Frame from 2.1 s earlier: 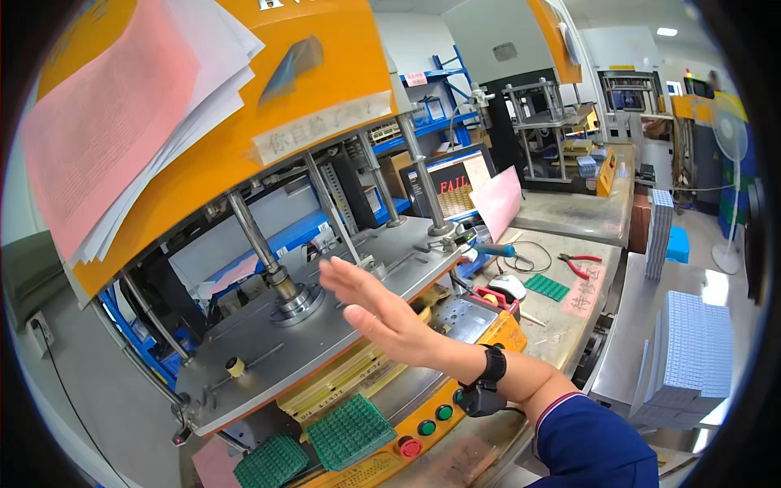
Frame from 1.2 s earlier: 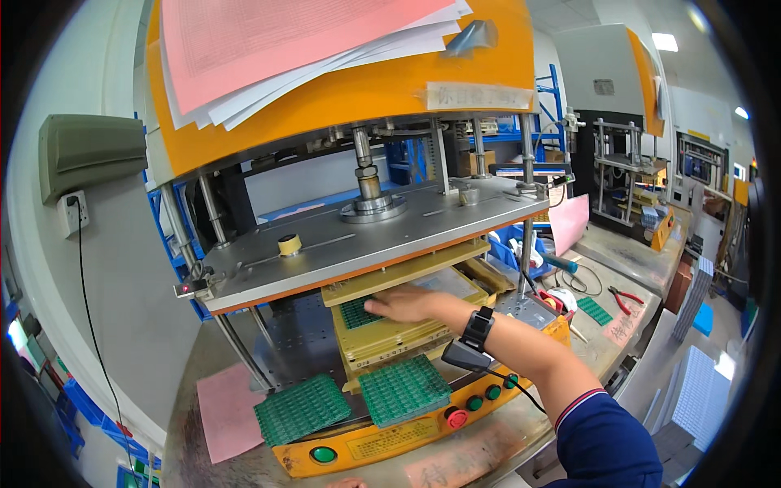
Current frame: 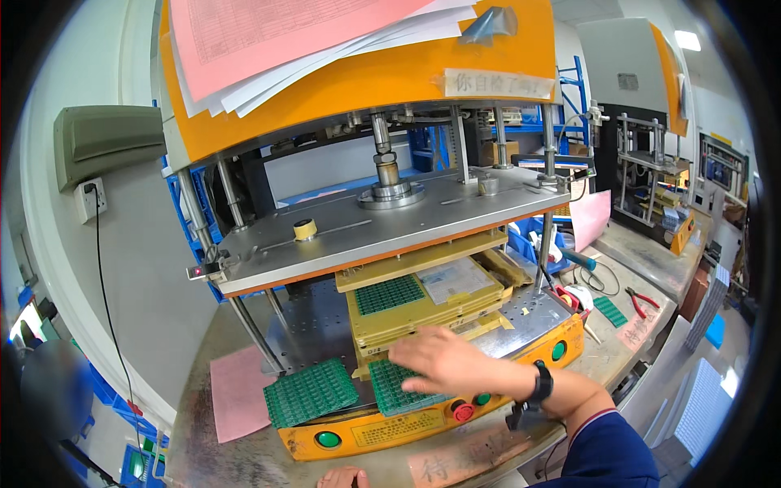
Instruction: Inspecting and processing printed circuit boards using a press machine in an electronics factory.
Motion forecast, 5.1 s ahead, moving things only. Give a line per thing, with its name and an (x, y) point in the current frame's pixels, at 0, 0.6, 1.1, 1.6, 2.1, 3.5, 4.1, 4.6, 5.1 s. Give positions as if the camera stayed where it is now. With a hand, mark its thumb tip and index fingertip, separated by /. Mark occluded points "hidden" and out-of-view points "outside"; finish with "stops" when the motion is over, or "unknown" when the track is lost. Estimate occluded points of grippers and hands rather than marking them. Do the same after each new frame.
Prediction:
green circuit board panel: (403, 384) (409, 376) (406, 376) (406, 379) (428, 369) (462, 320) stops
right hand: (405, 388)/(393, 354) (410, 415)/(407, 399) (399, 414)/(397, 398) (398, 421)/(402, 406) (532, 278)/(522, 241) (484, 346)/(476, 334) stops

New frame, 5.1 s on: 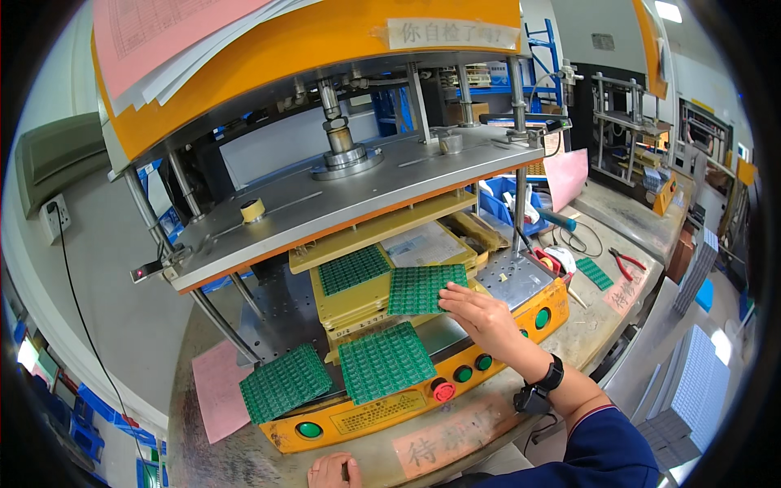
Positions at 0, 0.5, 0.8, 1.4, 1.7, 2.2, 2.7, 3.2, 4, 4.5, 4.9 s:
green circuit board panel: (354, 268) (354, 268) (354, 268) (354, 268) (354, 268) (354, 268) (354, 268) (354, 268) (354, 268) (349, 265) (453, 300)
green circuit board panel: (429, 289) (428, 289) (428, 289) (428, 289) (428, 288) (427, 291) (428, 293) (436, 288) (386, 356) stops
left hand: (351, 461)/(347, 460) (352, 461)/(346, 460) (351, 462)/(347, 460) (351, 461)/(345, 458) (354, 459)/(337, 450) (345, 460)/(333, 456) (344, 462)/(334, 459) (390, 395)/(386, 369) (373, 375)/(369, 353) (322, 286)/(322, 285) (377, 444)/(375, 422)

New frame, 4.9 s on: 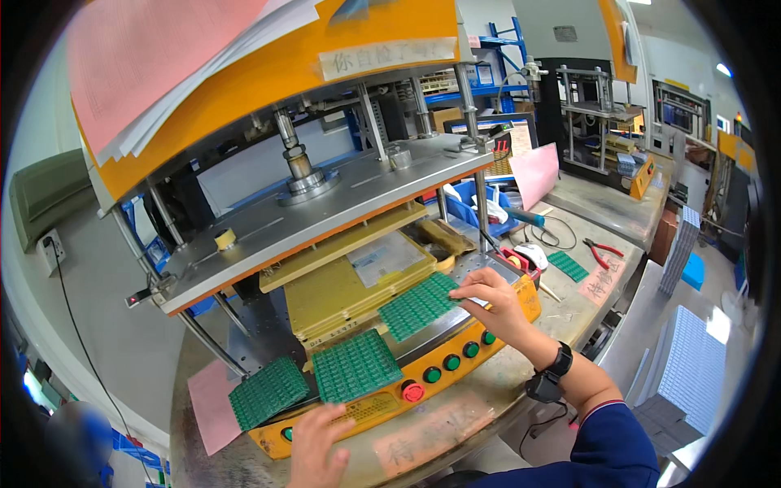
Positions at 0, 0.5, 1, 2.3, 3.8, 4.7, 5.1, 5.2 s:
green circuit board panel: (420, 305) (426, 314) (435, 312) stops
green circuit board panel: (355, 365) (355, 365) (354, 366) (321, 284) hidden hidden hidden (333, 281)
left hand: (351, 441)/(348, 421) (351, 471)/(350, 465) (360, 471)/(354, 465) (361, 468)/(356, 465) (334, 459)/(324, 454) (332, 461)/(324, 457) (330, 432)/(310, 406) (336, 361)/(327, 344)
right hand: (460, 303)/(454, 293) (440, 340)/(424, 321) (391, 388)/(369, 368) (341, 290)/(335, 278) (367, 385)/(341, 374) (370, 350)/(348, 307) (390, 412)/(367, 395) (392, 422)/(371, 406)

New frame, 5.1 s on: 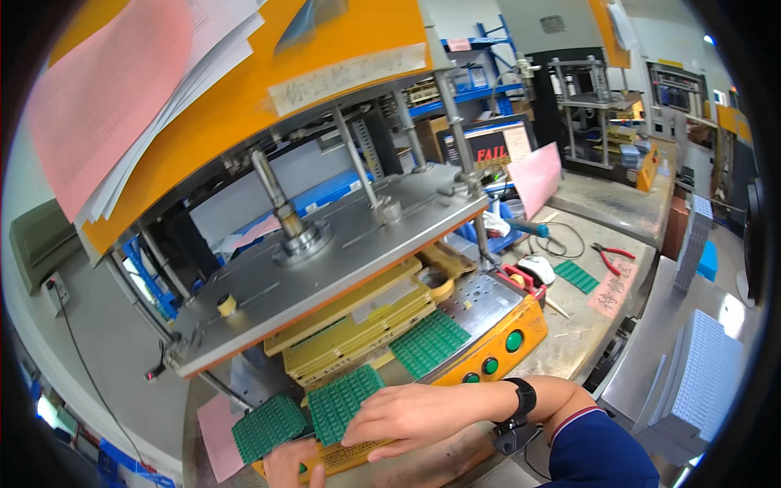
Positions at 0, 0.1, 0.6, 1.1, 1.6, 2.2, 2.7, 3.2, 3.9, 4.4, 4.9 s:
green circuit board panel: hidden (315, 322) (301, 314) (352, 402) (349, 401) (342, 405) stops
wooden hand brush: (447, 260) (447, 260) (447, 260) (447, 260) (447, 260) (436, 246) (441, 246) (437, 255) (453, 261) (414, 272) (283, 322)
left hand: (325, 468)/(304, 445) (324, 403)/(315, 386) (308, 332)/(289, 304) (344, 440)/(319, 393) (344, 452)/(325, 428) outside outside (443, 473)/(431, 449) (442, 464)/(429, 438) outside outside
right hand: (374, 457)/(351, 439) (379, 464)/(357, 448) (391, 453)/(385, 431) (534, 216)/(531, 222) (475, 264)/(469, 251) (457, 256)/(461, 253) (459, 246)/(461, 244) (472, 240)/(466, 248) (477, 247)/(477, 251) (447, 283)/(449, 261) (329, 334)/(317, 315)

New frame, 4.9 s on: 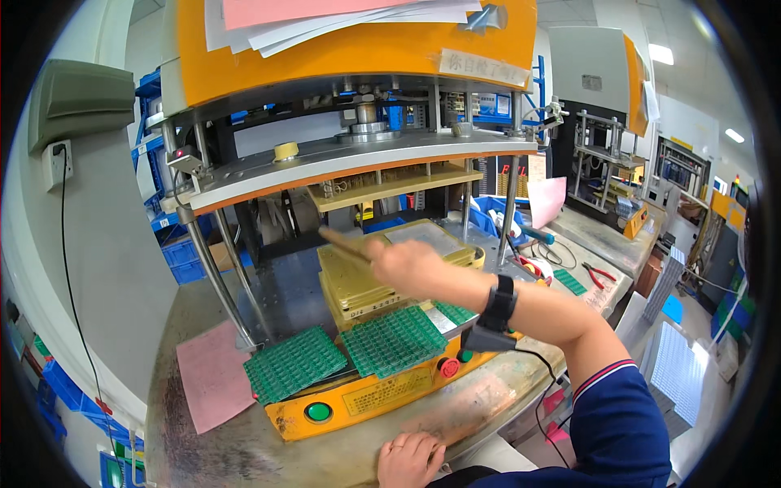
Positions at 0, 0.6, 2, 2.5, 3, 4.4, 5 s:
wooden hand brush: (349, 246) (366, 224) (379, 198) (413, 215) (376, 215) (467, 190) (502, 244)
right hand: (386, 270)/(377, 250) (382, 248)/(380, 226) (405, 197)/(394, 204) (435, 232)/(438, 217) (384, 240)/(384, 227) (482, 195)/(469, 196) (527, 240)/(521, 243)

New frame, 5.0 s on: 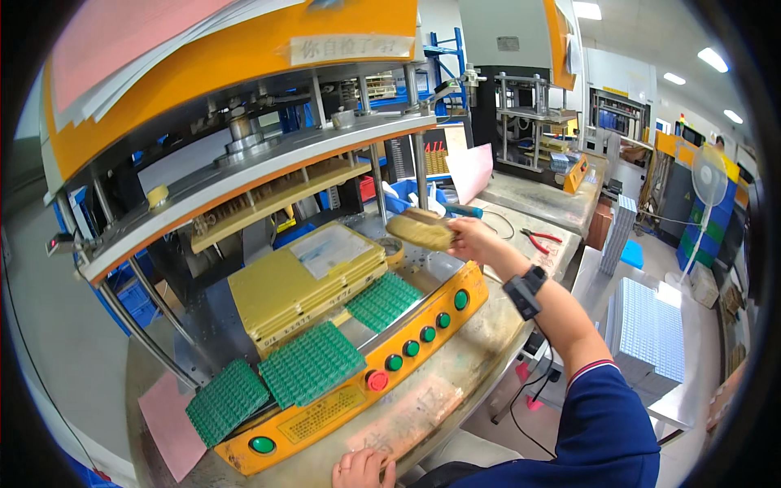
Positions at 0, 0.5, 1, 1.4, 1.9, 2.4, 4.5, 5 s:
green circuit board panel: (311, 362) (311, 362) (311, 362) (311, 362) (303, 367) (307, 363) (268, 277) (268, 277)
wooden hand brush: (422, 229) (379, 236) stops
left hand: (390, 461)/(383, 455) (388, 463)/(382, 457) (392, 460)/(385, 457) (392, 460)/(385, 457) (394, 460)/(387, 456) (394, 459)/(387, 455) (395, 459)/(388, 456) (370, 466)/(359, 458)
right hand: (450, 220)/(444, 224) (406, 228)/(414, 227) (396, 379)/(383, 377) (394, 382)/(377, 373) (340, 396)/(317, 366) (344, 381)/(324, 361) (279, 291)/(275, 273) (316, 373)/(298, 348)

